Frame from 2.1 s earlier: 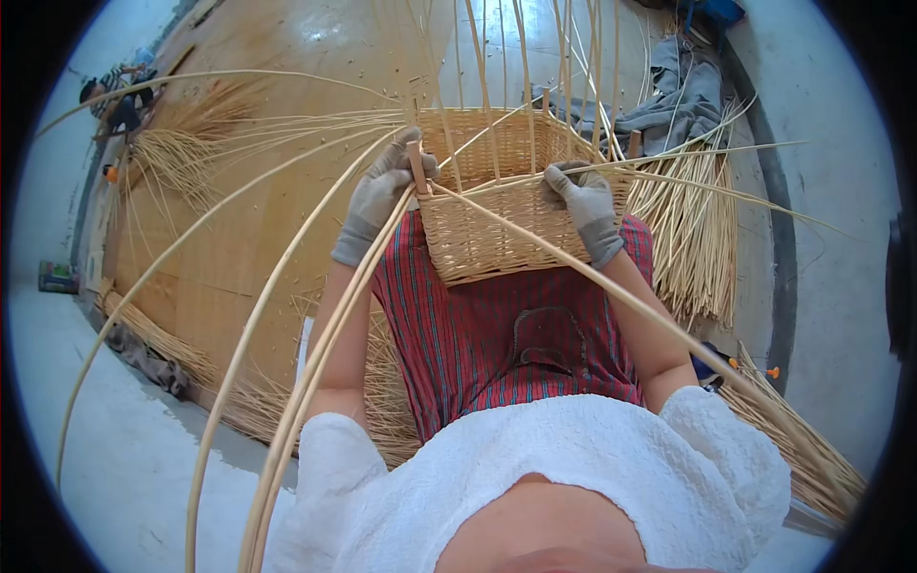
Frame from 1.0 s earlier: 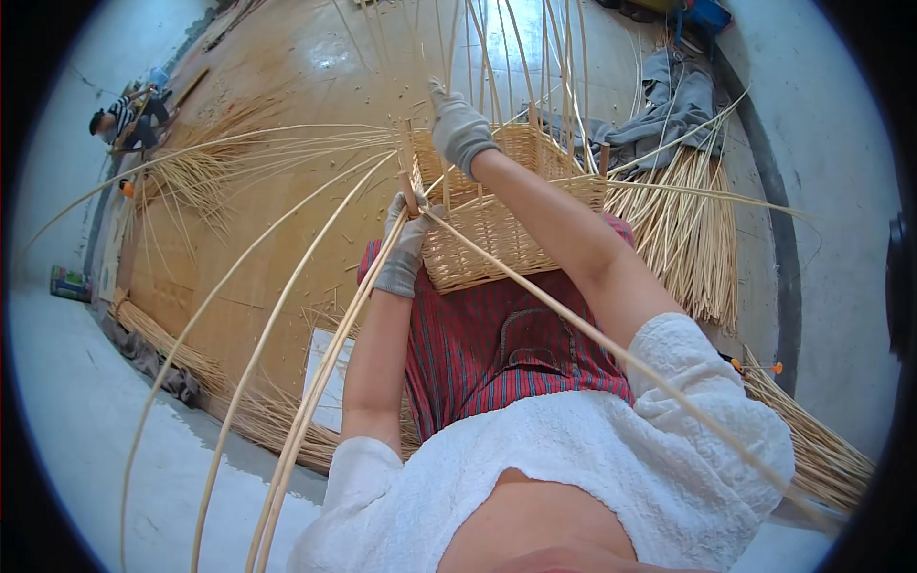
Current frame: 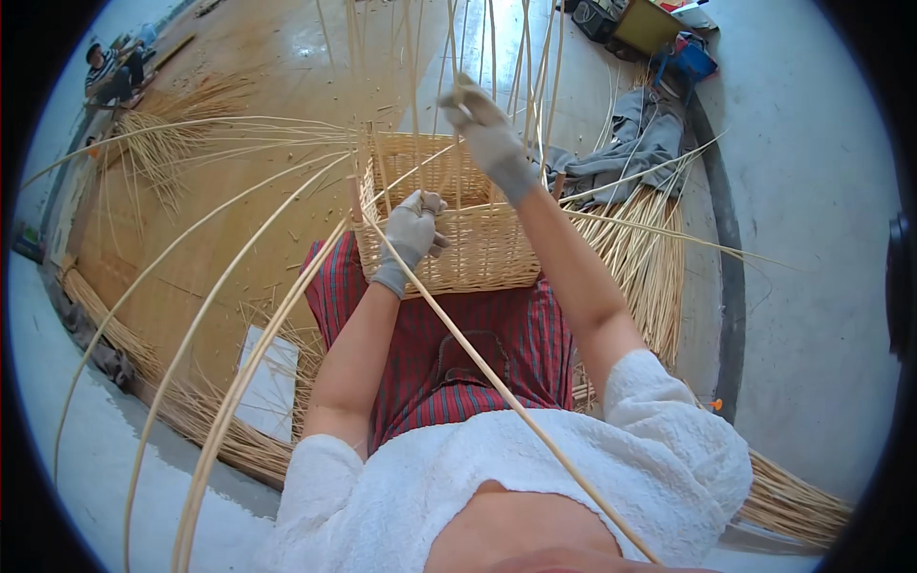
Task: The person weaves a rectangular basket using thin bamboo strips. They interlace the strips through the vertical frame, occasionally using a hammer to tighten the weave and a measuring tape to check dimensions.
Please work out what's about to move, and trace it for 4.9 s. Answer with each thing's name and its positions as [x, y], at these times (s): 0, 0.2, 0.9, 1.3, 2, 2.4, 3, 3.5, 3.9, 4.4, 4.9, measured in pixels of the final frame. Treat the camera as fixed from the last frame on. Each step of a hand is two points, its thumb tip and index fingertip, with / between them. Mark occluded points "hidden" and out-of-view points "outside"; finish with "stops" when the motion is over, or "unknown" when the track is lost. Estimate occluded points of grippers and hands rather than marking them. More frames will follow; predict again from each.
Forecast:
left hand: [435, 197]/[439, 203] [437, 195]/[435, 204] [495, 194]/[485, 193] [488, 181]/[482, 202] [506, 188]/[486, 191] [387, 248]/[372, 221] [359, 239]/[348, 210] [365, 244]/[353, 215] [365, 241]/[355, 227] [394, 222]/[379, 188] [400, 187]/[397, 198]
right hand: [454, 116]/[445, 93] [461, 124]/[469, 89] [579, 196]/[590, 188] [581, 173]/[585, 151] [615, 192]/[600, 192] [419, 194]/[415, 180] [362, 113]/[362, 115] [370, 119]/[355, 115] [461, 175]/[440, 180] [471, 182]/[473, 183] [415, 108]/[434, 63]

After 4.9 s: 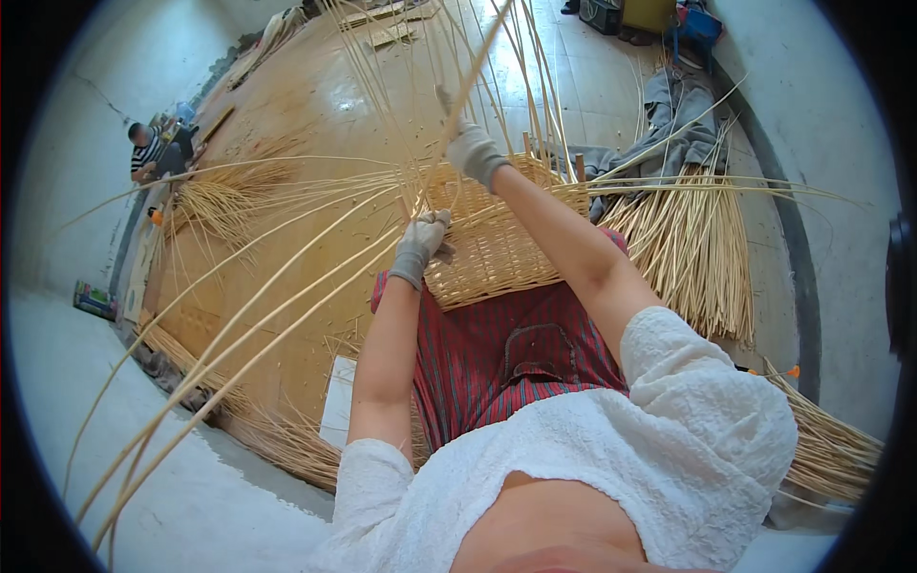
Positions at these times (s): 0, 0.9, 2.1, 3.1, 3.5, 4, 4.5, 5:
left hand: [447, 208]/[448, 219] [495, 191]/[489, 199] [546, 171]/[539, 157] [531, 127]/[516, 101] [450, 243]/[440, 233] [424, 223]/[401, 200] [425, 230]/[399, 201] [423, 252]/[435, 217]
right hand: [442, 136]/[445, 95] [536, 153]/[537, 142] [578, 83]/[578, 77] [549, 170]/[566, 166] [568, 154]/[580, 147] [368, 220]/[366, 211] [408, 245]/[409, 239] [454, 319]/[447, 310]

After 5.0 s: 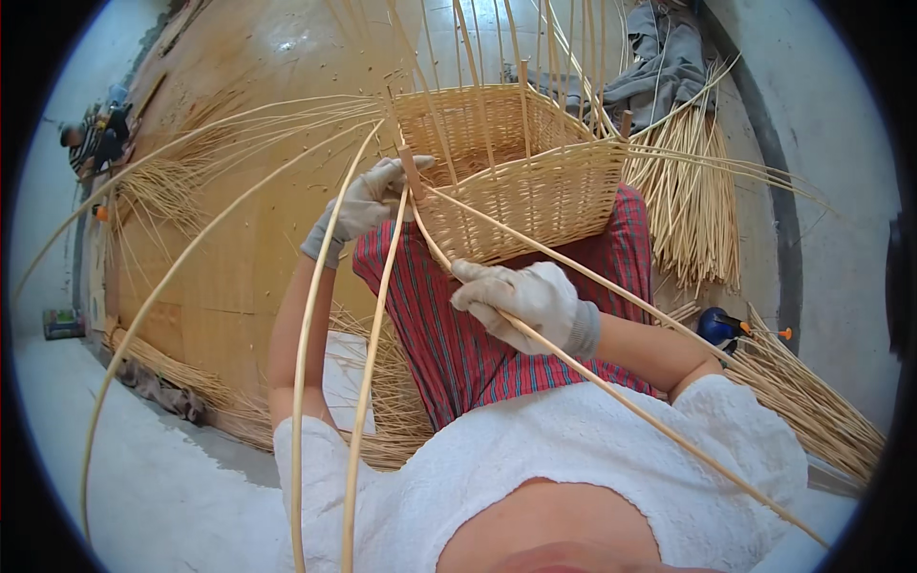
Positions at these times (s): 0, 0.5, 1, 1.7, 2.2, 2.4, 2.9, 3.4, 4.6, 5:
rectangular woven basket: [509, 172] [501, 171] [503, 172] [503, 172] [498, 172] [506, 166] [497, 172] [484, 170] [489, 170] [491, 173]
left hand: [413, 212]/[425, 166] [437, 207]/[426, 188] [448, 193]/[417, 189] [435, 189]/[409, 184] [479, 167]/[475, 163] [487, 148]/[487, 159] [485, 134]/[465, 159] [537, 133]/[530, 135] [552, 117]/[528, 133] [544, 140]/[525, 139]
right hand: [476, 307]/[467, 297] [547, 154]/[539, 154] [537, 221]/[521, 208] [405, 22]/outside [570, 122]/[562, 109] [510, 89]/[502, 61] [568, 130]/[552, 125] [551, 82]/[548, 36] [654, 112]/[644, 110] [611, 164]/[602, 164]

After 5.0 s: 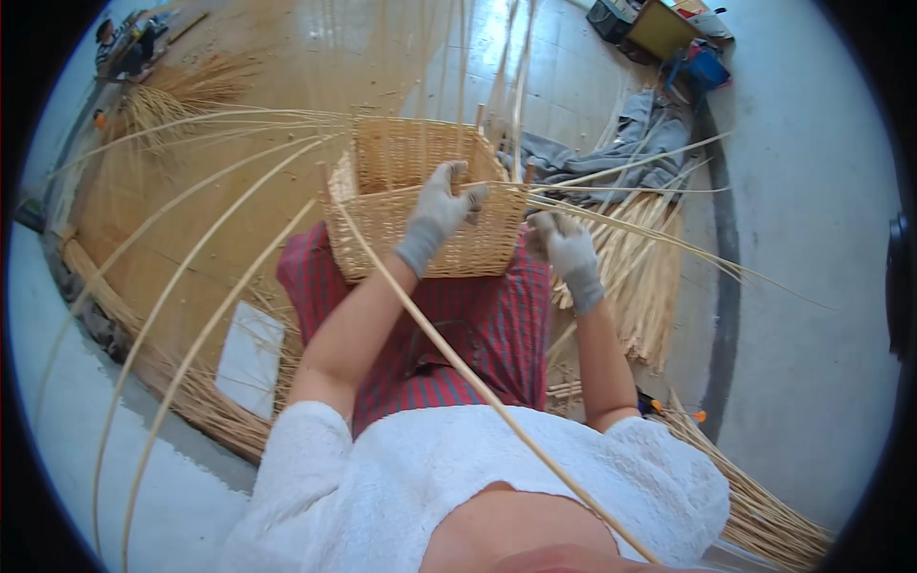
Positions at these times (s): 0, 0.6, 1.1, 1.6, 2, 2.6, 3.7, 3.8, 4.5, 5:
left hand: [481, 182]/[467, 178] [359, 212]/[348, 197] [374, 201]/[351, 198] [365, 198]/[359, 191] [385, 180]/[385, 192] [448, 171]/[439, 188] [362, 225]/[360, 214] [342, 217]/[340, 209] [337, 156]/[347, 169] [374, 194]/[356, 185]
right hand: [538, 219]/[531, 218] [475, 182]/[479, 170] [482, 177]/[485, 177] [481, 171]/[483, 172] [406, 87]/[401, 67] [477, 114]/[476, 86] [441, 183]/[441, 154] [394, 205]/[388, 176] [452, 167]/[441, 167] [385, 131]/[382, 115]

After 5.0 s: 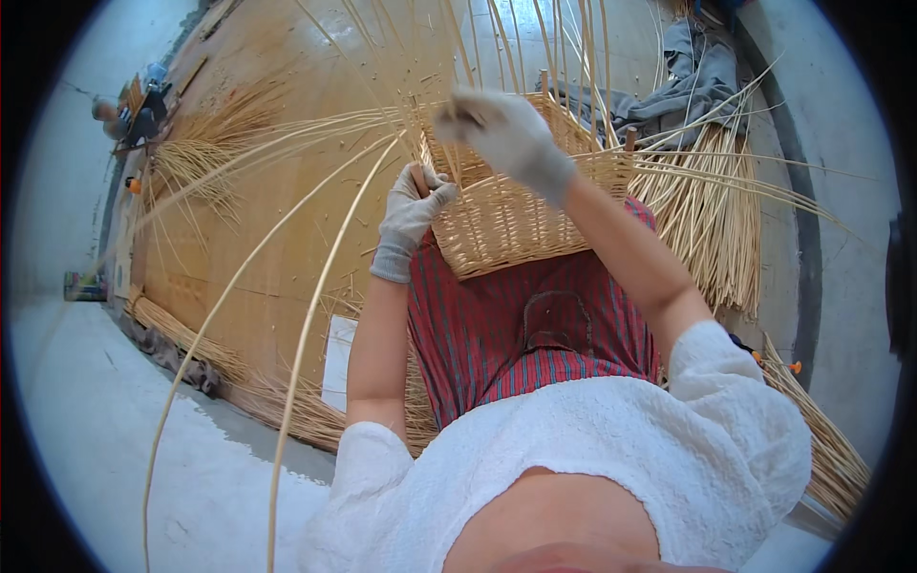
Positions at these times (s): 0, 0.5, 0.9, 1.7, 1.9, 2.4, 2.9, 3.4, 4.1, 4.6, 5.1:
small measuring tape: hidden hidden hidden hidden hidden hidden [619, 327] [689, 265] [703, 126] [678, 133] [672, 127]
left hand: [456, 189]/[435, 184] [444, 177]/[433, 188] [469, 151]/[467, 157] [549, 141]/[536, 136] [551, 135]/[538, 139] [546, 231]/[539, 206] [536, 329]/[534, 319] [618, 289]/[616, 279] [399, 164]/[414, 173] [401, 155]/[400, 156] [386, 156]/[388, 156]
right hand: [455, 125]/[446, 109] [517, 126]/[533, 79] [580, 144]/[591, 136] [606, 110]/[610, 87] [594, 65]/[598, 36] [660, 314]/[662, 314] [603, 327]/[615, 327] [659, 260]/[663, 242] [653, 115]/[677, 111] [652, 121]/[667, 117] [640, 116]/[658, 114]

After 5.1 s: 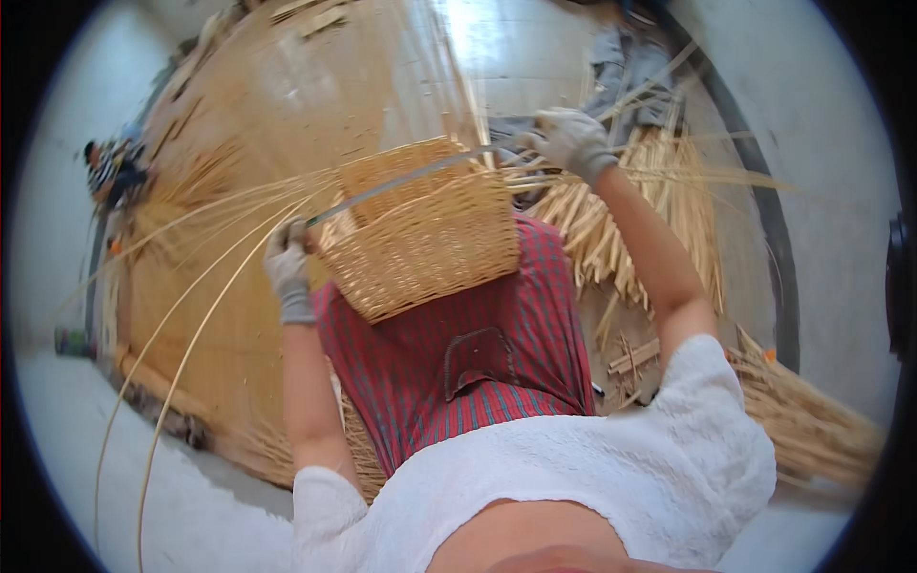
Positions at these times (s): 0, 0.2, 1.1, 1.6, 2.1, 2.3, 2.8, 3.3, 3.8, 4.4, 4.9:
rectangular woven basket: [415, 229] [419, 228] [413, 232] [456, 184] [479, 203] [470, 196] [468, 219] [507, 234] [501, 211] stops
small measuring tape: [536, 140] [545, 136] [522, 305] [532, 387] [532, 387] [532, 387] hidden hidden hidden hidden hidden
left hand: [299, 220]/[302, 219] [296, 221]/[298, 218] [309, 215]/[312, 210] [405, 71]/[419, 80] [563, 275]/[566, 284] [586, 292]/[583, 293] [592, 319]/[580, 334] [596, 323]/[590, 322] [612, 335]/[596, 318] [602, 355]/[588, 323] [598, 356]/[579, 337]
right hand: [522, 137]/[547, 130] [520, 139]/[548, 130] [518, 313]/[528, 305] [586, 212]/[580, 194] [620, 66]/[612, 65] [617, 78]/[618, 77] [618, 77]/[622, 69] [642, 92]/[645, 86] [646, 99]/[648, 94] [652, 112]/[654, 109] [656, 122]/[659, 119]

